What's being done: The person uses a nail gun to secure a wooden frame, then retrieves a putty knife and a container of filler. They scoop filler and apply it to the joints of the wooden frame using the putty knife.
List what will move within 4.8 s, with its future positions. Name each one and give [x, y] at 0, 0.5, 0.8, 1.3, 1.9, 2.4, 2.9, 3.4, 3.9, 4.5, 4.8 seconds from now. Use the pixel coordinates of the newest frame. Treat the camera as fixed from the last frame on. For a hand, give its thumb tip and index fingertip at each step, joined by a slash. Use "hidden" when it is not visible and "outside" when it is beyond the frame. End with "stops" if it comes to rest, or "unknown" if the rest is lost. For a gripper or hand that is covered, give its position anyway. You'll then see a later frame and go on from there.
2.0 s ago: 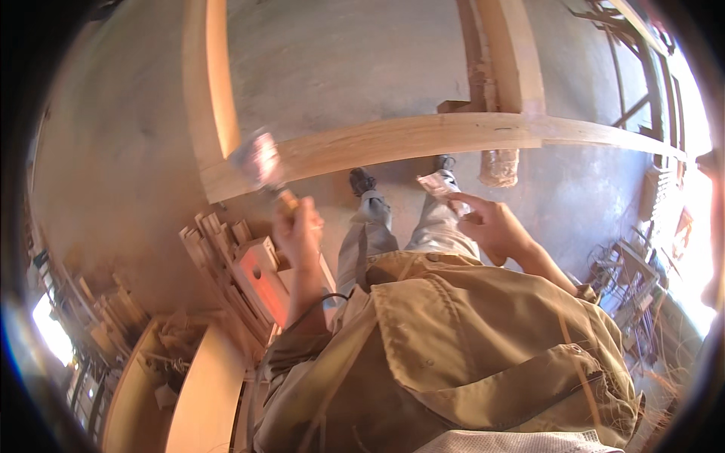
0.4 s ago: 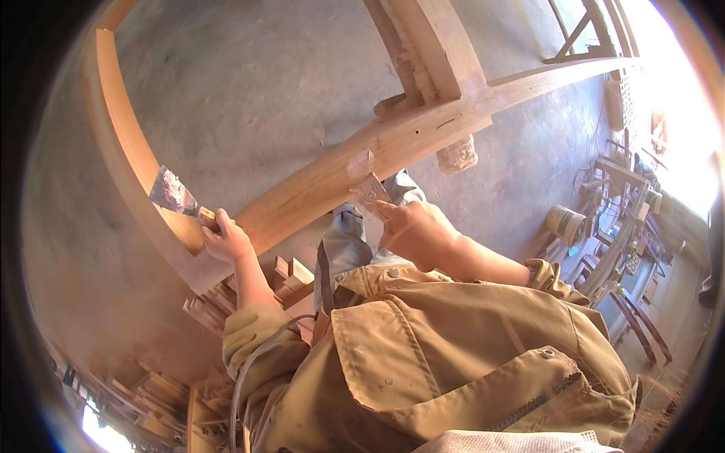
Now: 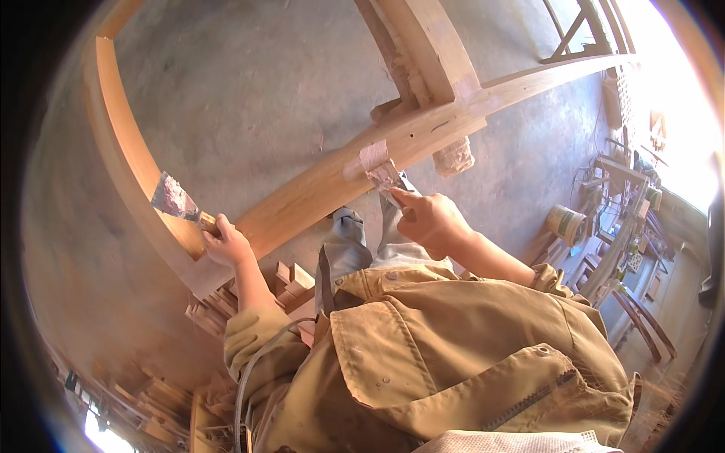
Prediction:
narrow putty knife with wooden handle: [395, 193] [400, 165] [380, 185] [393, 169] [426, 141] [414, 151] [381, 180] [389, 183] [377, 175] [399, 169] [383, 170]
right hand: [407, 221]/[395, 189] [400, 189]/[396, 161] [388, 219]/[381, 192] [411, 190]/[385, 167] [449, 149]/[424, 145] [439, 162]/[412, 150] [379, 212]/[379, 179] [387, 205]/[388, 190] [370, 198]/[375, 185] [394, 207]/[399, 191] [365, 177]/[374, 189]

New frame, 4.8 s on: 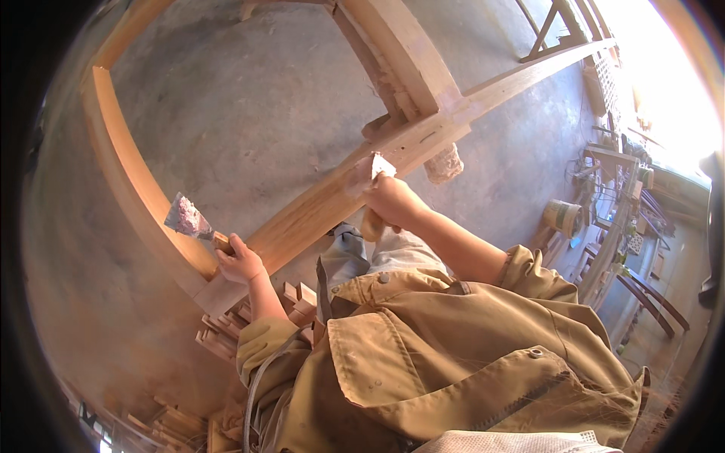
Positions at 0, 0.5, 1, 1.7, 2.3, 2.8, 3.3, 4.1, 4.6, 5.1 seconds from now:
wide putty knife with wooden handle: [201, 229] [200, 228] [201, 229] [199, 228] [201, 227] [200, 227] [202, 236] [203, 249] [213, 250] [219, 233]
narrow putty knife with wooden handle: [379, 181] [350, 212] [388, 200] [393, 169] [384, 212] [389, 155] [398, 130] [368, 139] [391, 121] [347, 175]
left hand: [230, 234]/[231, 245] [230, 235]/[230, 246] [230, 233]/[229, 245] [231, 234]/[229, 245] [230, 233]/[231, 244] [231, 233]/[232, 247] [231, 238]/[235, 253] [234, 248]/[234, 253] [241, 248]/[242, 255] [245, 235]/[243, 247]
right hand: [364, 189]/[373, 199] [366, 254]/[364, 242] [385, 221]/[382, 198] [389, 179]/[392, 179] [388, 230]/[381, 213] [408, 162]/[386, 159] [407, 114]/[400, 124] [376, 118]/[374, 128] [405, 107]/[397, 113] [361, 171]/[355, 174]

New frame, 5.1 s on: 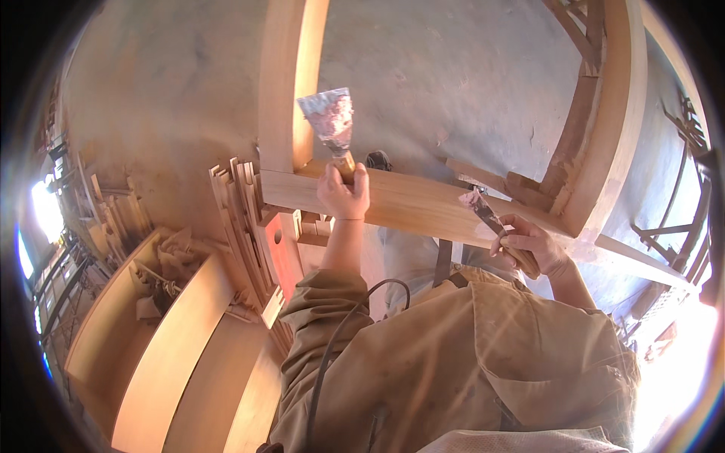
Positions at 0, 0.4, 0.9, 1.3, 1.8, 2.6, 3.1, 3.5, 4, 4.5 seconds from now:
wide putty knife with wooden handle: [336, 138] [359, 137] [243, 228] [274, 239] [280, 241] stops
narrow putty knife with wooden handle: [494, 224] [437, 198] [304, 185] [300, 178] [295, 186] [335, 191] [320, 161] [321, 182] [308, 182] [299, 192]
left hand: [360, 165]/[347, 171] [368, 168]/[355, 169] [267, 240]/[261, 238] [294, 256]/[291, 258] [301, 257]/[297, 258] [303, 255]/[299, 255] stops
right hand: [508, 238]/[498, 228] [437, 208]/[438, 182] [308, 204]/[303, 176] [303, 197]/[302, 172] [298, 207]/[300, 191] [339, 206]/[330, 184] [328, 180]/[321, 163] [329, 206]/[328, 188] [313, 205]/[322, 197] [310, 211]/[318, 208]

